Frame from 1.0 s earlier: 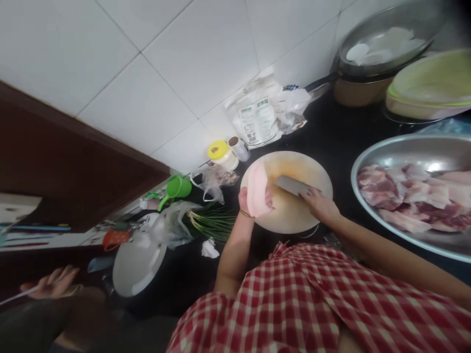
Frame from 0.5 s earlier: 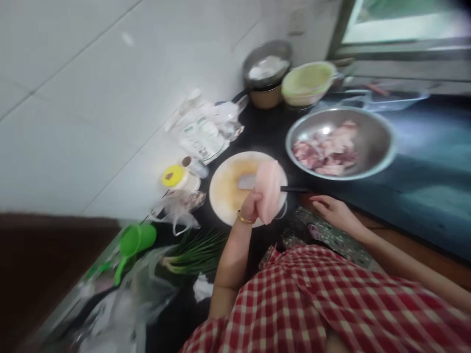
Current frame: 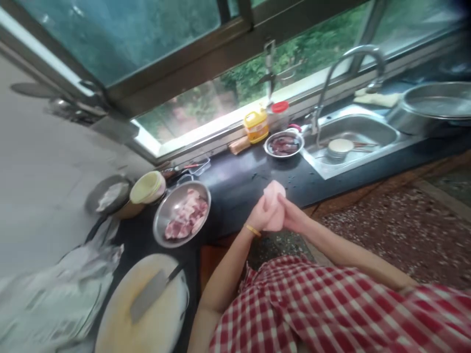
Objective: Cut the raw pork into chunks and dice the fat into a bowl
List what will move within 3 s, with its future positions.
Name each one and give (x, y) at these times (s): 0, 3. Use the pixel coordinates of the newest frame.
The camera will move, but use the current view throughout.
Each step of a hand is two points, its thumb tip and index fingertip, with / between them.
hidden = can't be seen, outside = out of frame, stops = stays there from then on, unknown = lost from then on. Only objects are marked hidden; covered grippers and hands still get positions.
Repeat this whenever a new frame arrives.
slab of pale pork fat: (274, 205) (345, 108)
left hand: (274, 209)/(271, 199) (355, 108)/(350, 114)
right hand: (275, 196)/(262, 201) (363, 109)/(354, 107)

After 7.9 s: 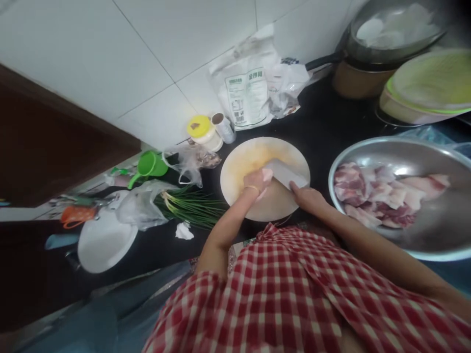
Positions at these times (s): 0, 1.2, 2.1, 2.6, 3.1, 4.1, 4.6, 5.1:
steel cleaver with black handle: hidden hidden hidden hidden (281, 176) (268, 179) (272, 185) (269, 170)
slab of pale pork fat: (264, 179) (245, 195) (243, 190) (247, 189) stops
left hand: (271, 184)/(261, 172) (268, 188)/(267, 184) (250, 191)/(255, 185) (230, 204)/(237, 197) (265, 187)/(266, 184) stops
right hand: (298, 195)/(292, 182) (290, 194)/(291, 191) (295, 193)/(292, 194) (287, 183)/(289, 185) (299, 198)/(296, 199) (286, 191)/(282, 189) (287, 186)/(290, 188) (295, 193)/(292, 194)

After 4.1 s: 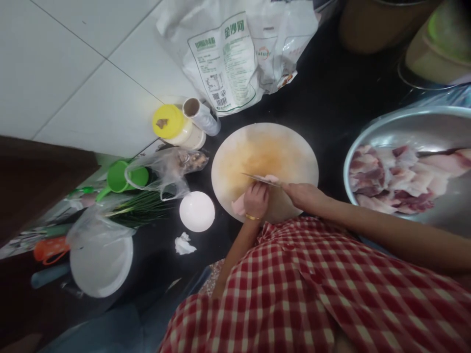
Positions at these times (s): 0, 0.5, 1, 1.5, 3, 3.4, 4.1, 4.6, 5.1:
steel cleaver with black handle: (269, 178) (275, 187) (270, 170) (272, 189) (279, 154) (270, 186) (268, 184) (275, 191) (268, 191)
right hand: (294, 194)/(287, 188) (296, 189)/(297, 188) (306, 198)/(302, 196) (308, 208)/(302, 203) (299, 176)/(303, 175) (293, 199)/(287, 193) (297, 208)/(288, 200) (305, 216)/(297, 207) (300, 213)/(292, 207)

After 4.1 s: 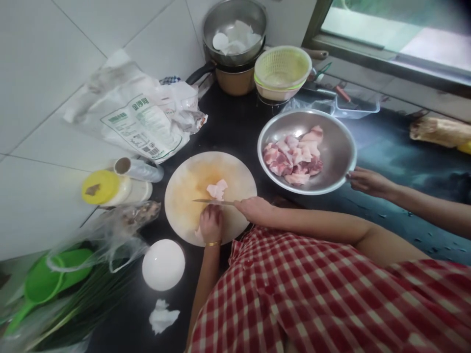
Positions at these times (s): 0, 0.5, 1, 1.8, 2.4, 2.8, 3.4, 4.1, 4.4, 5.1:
steel cleaver with black handle: (213, 202) (223, 204) (217, 207) (220, 205) (213, 183) (220, 205) (212, 207) (211, 206) (217, 188) (219, 209)
right hand: (242, 210)/(238, 207) (251, 213)/(246, 209) (245, 212)/(243, 211) (242, 208)/(239, 206) (232, 191)/(237, 188) (245, 207)/(243, 206) (238, 211)/(236, 210) (232, 208)/(228, 206) (234, 193)/(238, 192) (244, 211)/(242, 210)

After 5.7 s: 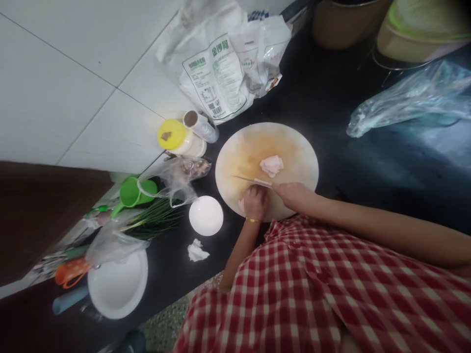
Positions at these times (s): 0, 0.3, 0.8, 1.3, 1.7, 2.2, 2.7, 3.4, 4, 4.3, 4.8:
steel cleaver with black handle: (253, 180) (274, 187) (267, 172) (264, 182) (253, 181) (263, 188) (258, 184) (252, 181) (270, 177) (279, 173) (269, 178)
slab of pale pork fat: (250, 197) (250, 197) (251, 196) (249, 198) (249, 198) (250, 198) (250, 198) (250, 195) (258, 193) (259, 189) (263, 194)
left hand: (266, 193)/(266, 190) (265, 193)/(268, 188) (265, 192)/(267, 188) (265, 194)/(267, 188) (264, 194)/(266, 188) (265, 195)/(264, 192) (264, 194)/(265, 191) (264, 193)/(264, 188) (261, 201)/(253, 186) (263, 193)/(252, 181) (269, 198)/(262, 185)
right hand: (282, 193)/(276, 191) (302, 199)/(295, 194) (285, 181)/(283, 178) (293, 192)/(289, 187) (280, 190)/(274, 184) (296, 202)/(291, 199) (286, 197)/(281, 194) (272, 190)/(268, 186) (296, 192)/(289, 186) (299, 186)/(291, 181) (301, 195)/(292, 189)

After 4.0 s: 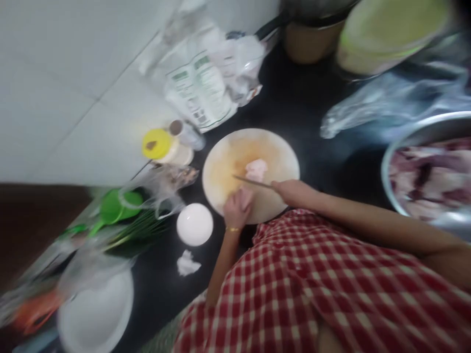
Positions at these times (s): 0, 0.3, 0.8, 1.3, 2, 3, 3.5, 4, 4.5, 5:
steel cleaver with black handle: (252, 181) (261, 176) (251, 182) (249, 184) (249, 183) (258, 187) (246, 193) (246, 192) (251, 192) (245, 191)
left hand: (247, 205)/(238, 192) (249, 197)/(236, 186) (254, 201)/(246, 189) (252, 200)/(250, 191) stops
right hand: (277, 193)/(272, 188) (279, 187)/(273, 183) (282, 195)/(274, 191) (280, 197)/(272, 192) (279, 198)/(271, 193) (289, 202)/(279, 196) (277, 197)/(273, 197) (276, 195)/(273, 196) (276, 194)/(272, 195) (271, 192)/(267, 192)

